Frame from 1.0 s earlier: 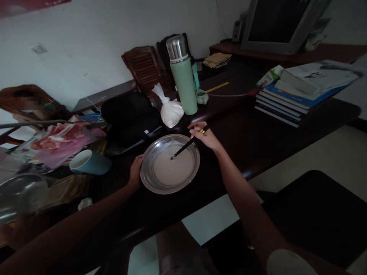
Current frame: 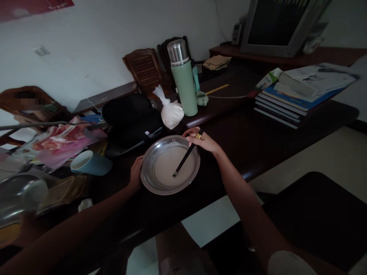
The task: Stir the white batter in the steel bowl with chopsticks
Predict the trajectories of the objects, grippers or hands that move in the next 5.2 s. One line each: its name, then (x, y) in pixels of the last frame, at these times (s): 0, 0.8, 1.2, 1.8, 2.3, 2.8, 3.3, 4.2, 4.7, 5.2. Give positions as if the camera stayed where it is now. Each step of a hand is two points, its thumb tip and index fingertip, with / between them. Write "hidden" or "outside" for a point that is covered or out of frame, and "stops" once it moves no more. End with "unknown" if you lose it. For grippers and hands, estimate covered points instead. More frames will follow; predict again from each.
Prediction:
black chopsticks with gold bands: (188, 153) (192, 150) (193, 146) (182, 150) (184, 147) (190, 146) (187, 150) (185, 152) (180, 150) (181, 148)
right hand: (184, 138)/(188, 146) (188, 133)/(189, 142) (190, 131)/(191, 141) (181, 141)/(183, 147) (182, 137)/(184, 144) (186, 134)/(188, 142) (184, 137)/(186, 145) (183, 138)/(185, 145) (180, 141)/(181, 146) (180, 140)/(182, 145)

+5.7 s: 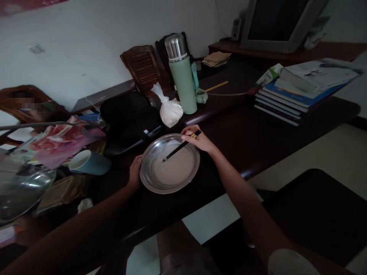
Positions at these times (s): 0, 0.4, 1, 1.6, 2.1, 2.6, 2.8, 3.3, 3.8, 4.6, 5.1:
right hand: (180, 136)/(182, 142) (182, 136)/(183, 141) (186, 131)/(188, 139) (181, 138)/(183, 143) (182, 136)/(184, 142) (186, 131)/(187, 138) (183, 136)/(184, 143) (181, 138)/(183, 143) (184, 132)/(186, 139) (183, 134)/(185, 140) (186, 132)/(187, 140)

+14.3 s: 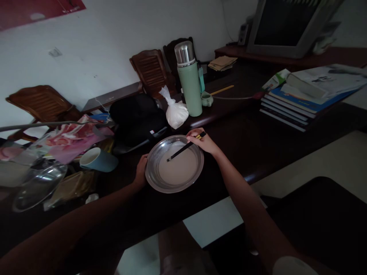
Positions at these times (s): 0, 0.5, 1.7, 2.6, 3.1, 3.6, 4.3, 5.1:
black chopsticks with gold bands: (186, 147) (191, 143) (192, 144) (188, 148) (192, 147) (188, 149) (188, 148) (193, 143)
left hand: (148, 156)/(151, 158) (148, 156)/(151, 158) (148, 156)/(151, 158) (157, 207)/(159, 198) unknown

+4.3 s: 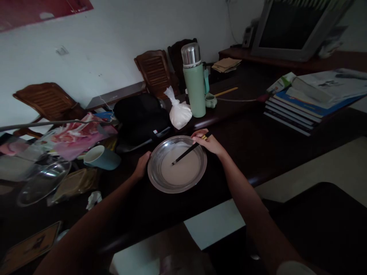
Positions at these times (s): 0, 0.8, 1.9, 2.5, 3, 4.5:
black chopsticks with gold bands: (191, 148) (196, 144) (199, 145) (191, 149) (195, 145) (196, 143)

